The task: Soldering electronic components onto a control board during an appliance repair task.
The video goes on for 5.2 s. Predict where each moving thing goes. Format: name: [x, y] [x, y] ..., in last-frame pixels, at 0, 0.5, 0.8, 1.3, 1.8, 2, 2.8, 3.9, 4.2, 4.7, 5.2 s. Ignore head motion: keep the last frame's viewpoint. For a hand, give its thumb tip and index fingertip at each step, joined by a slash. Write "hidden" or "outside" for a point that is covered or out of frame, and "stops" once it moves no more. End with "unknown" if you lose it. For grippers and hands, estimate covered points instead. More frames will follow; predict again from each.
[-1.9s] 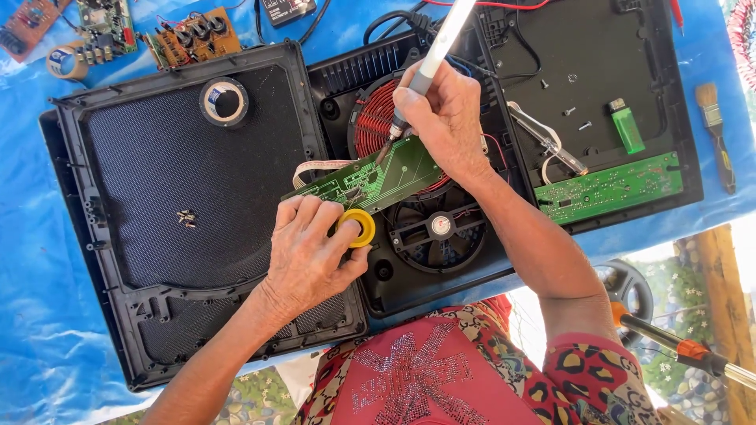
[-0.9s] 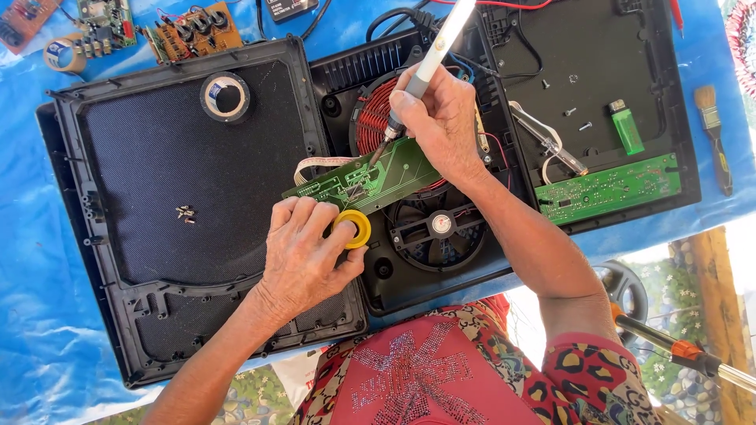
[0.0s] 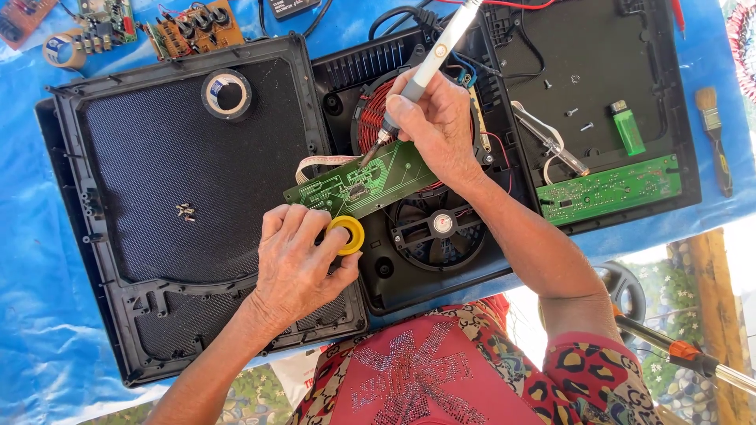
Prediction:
white and gray soldering iron: [425, 73] [422, 79] [418, 82] [422, 80] [424, 83] [426, 81] [435, 76] [441, 70] [439, 73] [445, 70] [457, 86]
yellow spool of solder wire: [345, 235] [340, 241] [339, 245] [334, 268] [347, 264] [351, 256] [345, 249] [343, 246] [343, 247] [353, 247] [356, 242]
left hand: [350, 240]/[339, 238] [346, 244]/[334, 242] [344, 250]/[332, 251] [340, 274]/[326, 275] [357, 269]/[341, 273] [365, 263]/[346, 266] [360, 258]/[344, 252] [359, 258]/[343, 251] [359, 262]/[342, 252] [368, 260]/[351, 251] [370, 254]/[353, 246]
right hand: [393, 100]/[389, 101] [390, 105]/[386, 106] [388, 105]/[383, 108] [390, 106]/[385, 111] [395, 106]/[391, 107] [396, 104]/[395, 105] [402, 98]/[397, 98] [409, 88]/[400, 95] [407, 90]/[397, 98] [410, 89]/[400, 99] [424, 102]/[415, 107]

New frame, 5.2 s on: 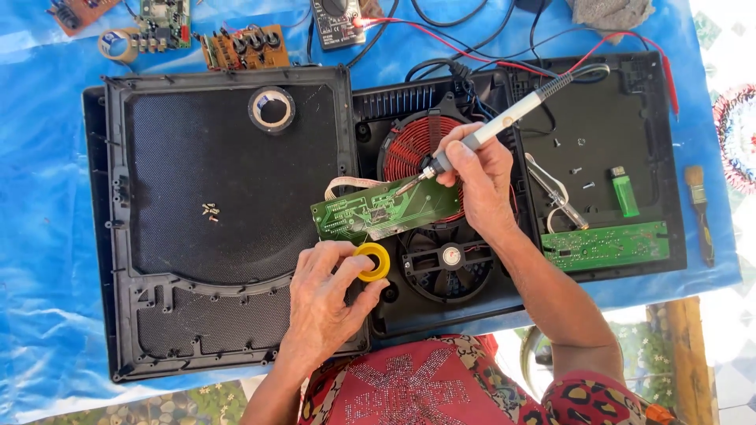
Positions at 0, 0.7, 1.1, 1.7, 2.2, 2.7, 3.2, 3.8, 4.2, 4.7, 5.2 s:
white and gray soldering iron: [483, 135] [480, 138] [477, 137] [495, 126] [483, 132] [479, 134] [475, 137] [475, 137] [469, 140] stops
right hand: [452, 144]/[443, 148] [444, 151]/[435, 152] [440, 154]/[430, 155] [466, 137]/[453, 135] [440, 156]/[441, 143] [435, 161]/[435, 146] [432, 164]/[433, 148] [431, 164]/[432, 147] [426, 168]/[428, 151] stops

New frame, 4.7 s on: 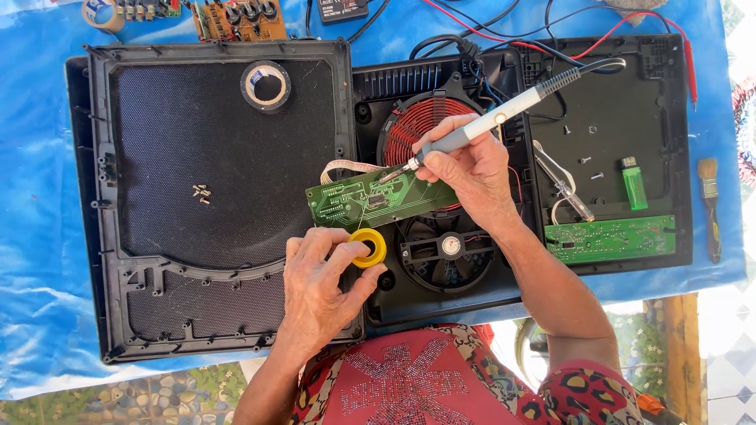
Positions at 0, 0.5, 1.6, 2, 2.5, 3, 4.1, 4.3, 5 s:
white and gray soldering iron: [476, 128] [476, 128] [491, 120] [492, 119] [491, 117] [490, 120] [486, 122] stops
yellow spool of solder wire: [366, 248] [366, 248] [375, 253] [380, 252] [382, 247] [379, 246] [376, 248] stops
left hand: [381, 262]/[365, 251] [381, 262]/[364, 250] [388, 269]/[371, 255] [394, 268]/[378, 252] [396, 259]/[384, 252] [392, 262]/[380, 252] stops
right hand: [428, 157]/[430, 139] [429, 158]/[430, 140] [442, 149]/[444, 134] [443, 147]/[445, 132] [442, 145]/[447, 131] [441, 144]/[446, 131] [436, 148]/[442, 134] stops

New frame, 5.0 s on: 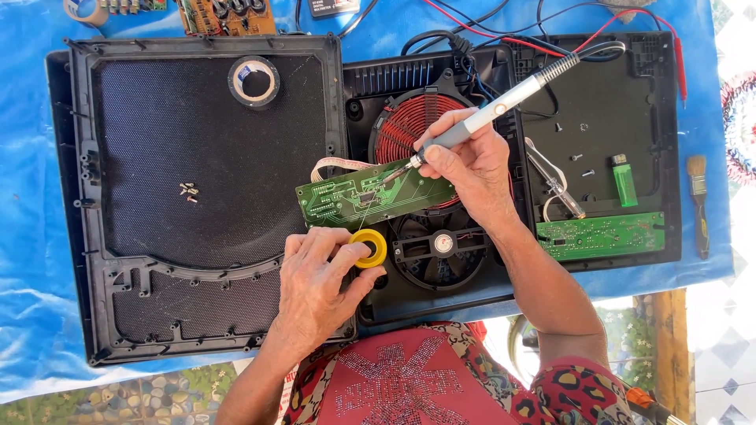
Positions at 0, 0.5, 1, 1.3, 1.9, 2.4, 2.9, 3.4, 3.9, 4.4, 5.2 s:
yellow spool of solder wire: [366, 248] [365, 248] [365, 250] [366, 251] [362, 251] [360, 252] [360, 252] [362, 255] [360, 254] [358, 254] [352, 258]
left hand: [379, 262]/[368, 255] [378, 263]/[360, 249] [379, 266]/[361, 252] [380, 266]/[361, 252] [376, 264]/[361, 258] [375, 265]/[359, 258] [375, 267]/[361, 258] [376, 269]/[363, 260] [375, 269]/[361, 261] [373, 269]/[359, 260] [367, 273]/[354, 264]

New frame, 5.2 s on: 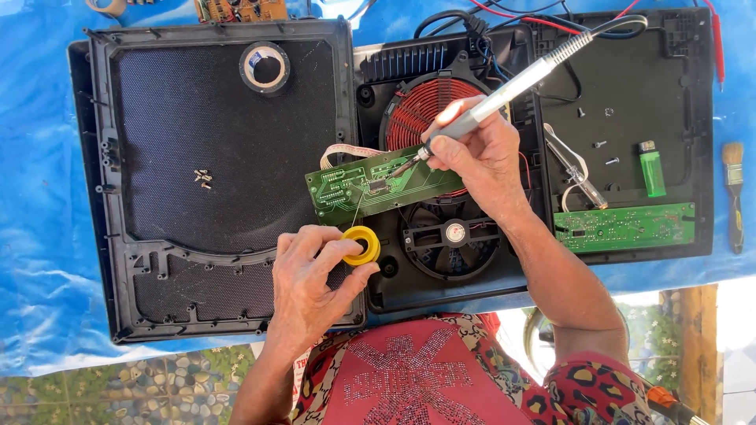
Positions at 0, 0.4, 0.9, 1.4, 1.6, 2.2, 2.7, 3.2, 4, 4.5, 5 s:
white and gray soldering iron: [486, 109] [481, 106] [473, 123] [473, 124] [473, 125] [471, 123] [468, 124] [469, 125] [470, 126] stops
left hand: [374, 260]/[361, 251] [375, 259]/[363, 250] [375, 259]/[362, 250] [376, 258]/[362, 248] [376, 258]/[363, 249] [376, 256]/[362, 246] [372, 258]/[358, 250] [370, 261]/[356, 251] [372, 256]/[357, 247] [372, 252]/[358, 244] [373, 245]/[358, 237]
right hand: [431, 140]/[442, 124] [436, 132]/[442, 121] [421, 151]/[428, 133] [420, 150]/[428, 134] [420, 151]/[426, 134] [419, 149]/[428, 132] [416, 149]/[423, 132] [416, 152]/[422, 135] [417, 151]/[424, 133] stops

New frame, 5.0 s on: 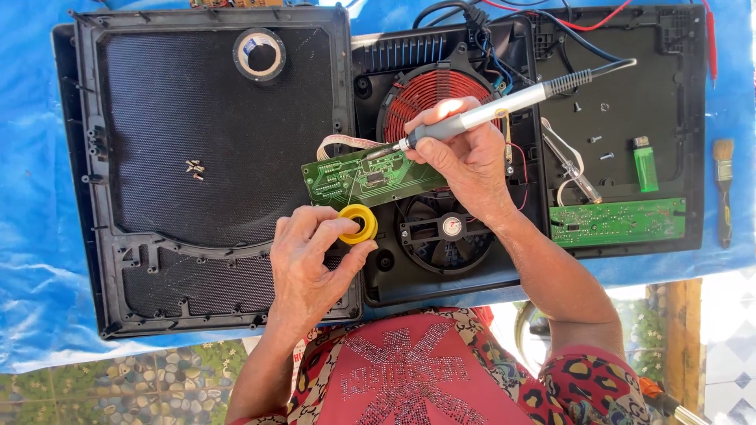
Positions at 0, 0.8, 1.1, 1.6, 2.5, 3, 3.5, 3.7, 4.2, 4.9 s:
white and gray soldering iron: [476, 117] [548, 165] [526, 163] [515, 164] [520, 166] [518, 167] [514, 166] [511, 166] [508, 166] [505, 169]
yellow spool of solder wire: [357, 224] [372, 257] [382, 246] [385, 242] [385, 240] [384, 240] [380, 242] stops
left hand: [371, 237]/[356, 229] [385, 273]/[369, 259] [394, 263]/[380, 248] [395, 259]/[387, 245] [397, 255]/[387, 243] [395, 254]/[386, 242] [393, 257]/[383, 245] stops
right hand: [419, 139]/[430, 120] [478, 180]/[488, 159] [461, 174]/[475, 157] [458, 171]/[470, 156] [460, 173]/[474, 156] [458, 174]/[470, 155] [455, 175]/[467, 156] [453, 175]/[465, 157] [451, 178]/[463, 160] [447, 178]/[459, 160]

